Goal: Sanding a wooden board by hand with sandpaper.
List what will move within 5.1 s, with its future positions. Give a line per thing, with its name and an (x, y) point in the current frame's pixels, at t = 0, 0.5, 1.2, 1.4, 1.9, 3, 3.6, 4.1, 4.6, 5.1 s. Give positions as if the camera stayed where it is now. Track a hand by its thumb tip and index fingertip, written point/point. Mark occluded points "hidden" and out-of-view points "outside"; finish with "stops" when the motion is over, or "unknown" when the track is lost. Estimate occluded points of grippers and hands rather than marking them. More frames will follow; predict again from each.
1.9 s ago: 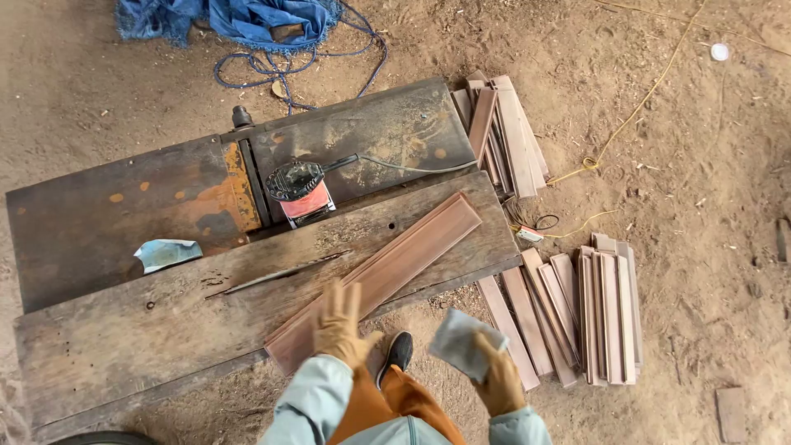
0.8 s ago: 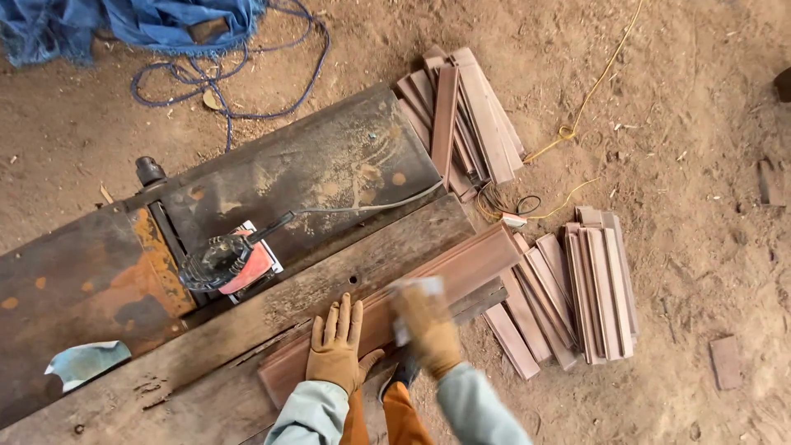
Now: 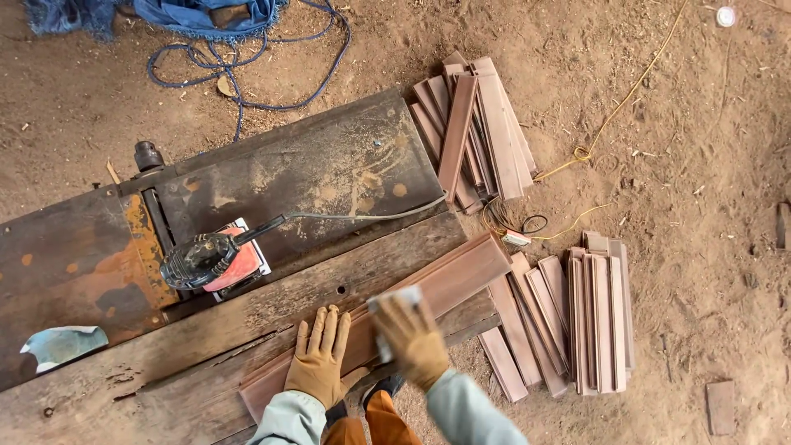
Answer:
folded gray-blue sandpaper: (395, 319) (481, 273) (418, 314) (465, 283) (383, 340) (441, 287) (431, 275) (484, 253) (492, 240) (448, 263)
right hand: (393, 337)/(372, 311) (470, 292)/(463, 257) (435, 330)/(395, 296) (460, 299)/(453, 257) (395, 360)/(353, 339) (433, 305)/(420, 270) (436, 294)/(416, 276) (468, 257)/(467, 249) (480, 248)/(474, 235) (450, 284)/(429, 259)

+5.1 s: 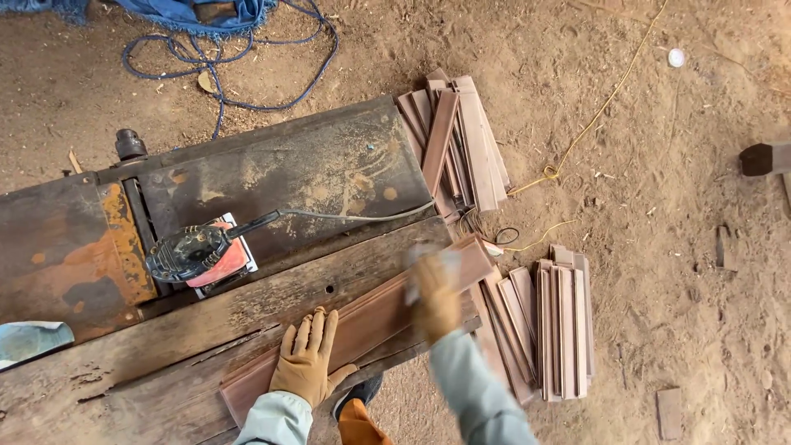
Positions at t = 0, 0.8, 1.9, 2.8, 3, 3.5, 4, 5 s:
reddish-brown wooden board: (358, 326) (358, 329) (358, 328) (355, 318) (360, 312) (356, 313) (358, 314) (375, 324)
folded gray-blue sandpaper: (433, 272) (392, 294) (481, 258) (407, 295) (334, 345) (376, 318) (417, 308) (432, 274)
left hand: (356, 367)/(333, 311) (356, 367)/(329, 313) (358, 365)/(325, 305) (325, 378)/(293, 321) (306, 377)/(289, 325) (331, 375)/(299, 321) (330, 378)/(293, 323) (335, 390)/(295, 332)
right hand: (433, 293)/(414, 267) (400, 317)/(378, 283) (471, 277)/(465, 246) (395, 320)/(388, 286) (339, 359)/(320, 338) (381, 331)/(359, 311) (425, 324)/(402, 297) (414, 288)/(400, 275)

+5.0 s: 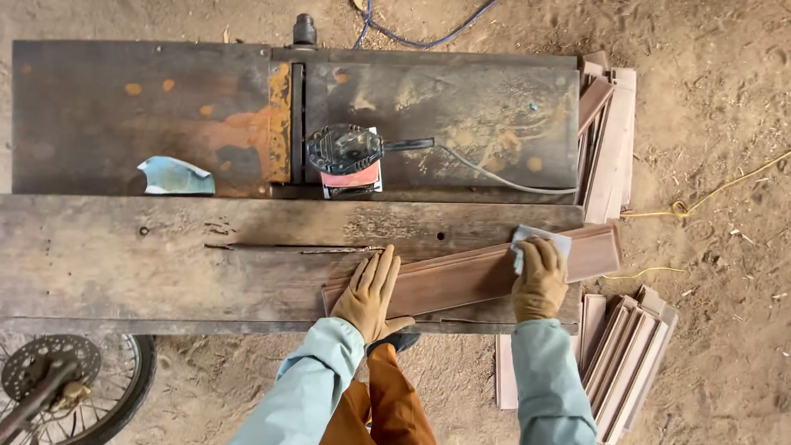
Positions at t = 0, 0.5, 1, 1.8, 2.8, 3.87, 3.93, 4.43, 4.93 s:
reddish-brown wooden board: (471, 276) (470, 280) (454, 284) (457, 277) (461, 275) (455, 264) stops
folded gray-blue sandpaper: (540, 248) (545, 249) (601, 246) (530, 264) (544, 287) (487, 285) (478, 291) (507, 280) (456, 287)
right hand: (515, 255)/(505, 238) (532, 256)/(526, 244) (585, 254)/(582, 241) (528, 276)/(520, 252) (473, 301)/(465, 293) (486, 295)/(478, 287) (478, 299)/(470, 290) (508, 284)/(500, 282) (501, 303)/(477, 270)

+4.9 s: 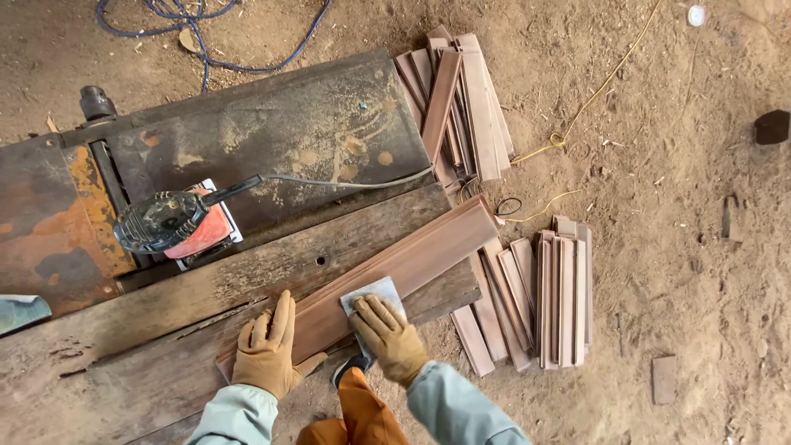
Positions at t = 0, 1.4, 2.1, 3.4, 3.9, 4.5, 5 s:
reddish-brown wooden board: (358, 288) (364, 301) (356, 310) (357, 303) stops
folded gray-blue sandpaper: (372, 311) (333, 301) (441, 251) (337, 321) (352, 311) (404, 274) (400, 274)
left hand: (324, 358)/(290, 302) (311, 360)/(282, 307) (313, 363)/(271, 308) (304, 352)/(272, 304) (303, 350)/(271, 302) (308, 352)/(272, 302) (313, 354)/(273, 300)
right hand: (420, 311)/(388, 287) (346, 320)/(324, 300) (431, 266)/(416, 250) (358, 336)/(332, 308) (358, 330)/(340, 301) (401, 300)/(384, 275) (392, 297)/(381, 275)

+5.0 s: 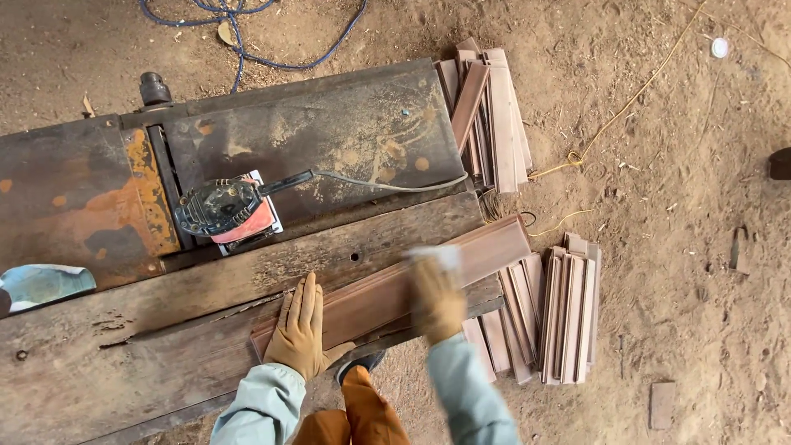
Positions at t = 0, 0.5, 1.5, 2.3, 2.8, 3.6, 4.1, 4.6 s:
folded gray-blue sandpaper: (433, 269) (463, 275) (479, 247) (382, 303) (387, 291) (466, 283) (461, 281) (469, 268)
right hand: (423, 292)/(415, 270) (446, 287)/(434, 268) (453, 264)/(448, 246) (406, 315)/(380, 289) (411, 308)/(386, 282) (454, 287)/(454, 280) (471, 278)/(465, 276) (462, 296)/(442, 268)

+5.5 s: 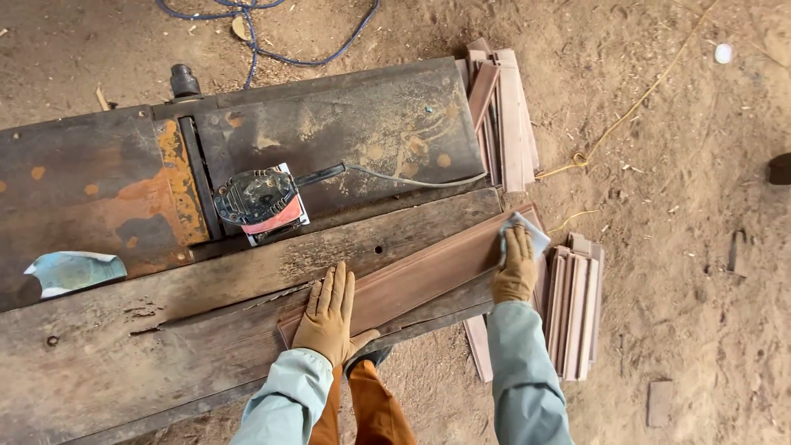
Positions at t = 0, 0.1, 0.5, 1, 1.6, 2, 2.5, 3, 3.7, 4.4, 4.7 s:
reddish-brown wooden board: (412, 279) (410, 279) (416, 292) (432, 277) (427, 308) (429, 305) (381, 318) (409, 301) (420, 299) (405, 297) (403, 297)
folded gray-blue sandpaper: (524, 237) (489, 252) (507, 241) (592, 251) (621, 253) (581, 294) hidden hidden (476, 258) (395, 307) (496, 237)
left hand: (380, 333)/(350, 273) (374, 331)/(347, 273) (380, 335)/(351, 272) (410, 317)/(375, 256) (482, 306)/(456, 246) (473, 281)/(460, 259) (377, 317)/(370, 329) (368, 344)/(365, 343) (372, 315)/(347, 279) (371, 348)/(345, 286) (377, 345)/(346, 286)
right hand: (481, 244)/(479, 233) (460, 262)/(457, 242) (488, 257)/(481, 236) (583, 254)/(574, 247) (621, 259)/(615, 260) (615, 309)/(608, 307) unknown

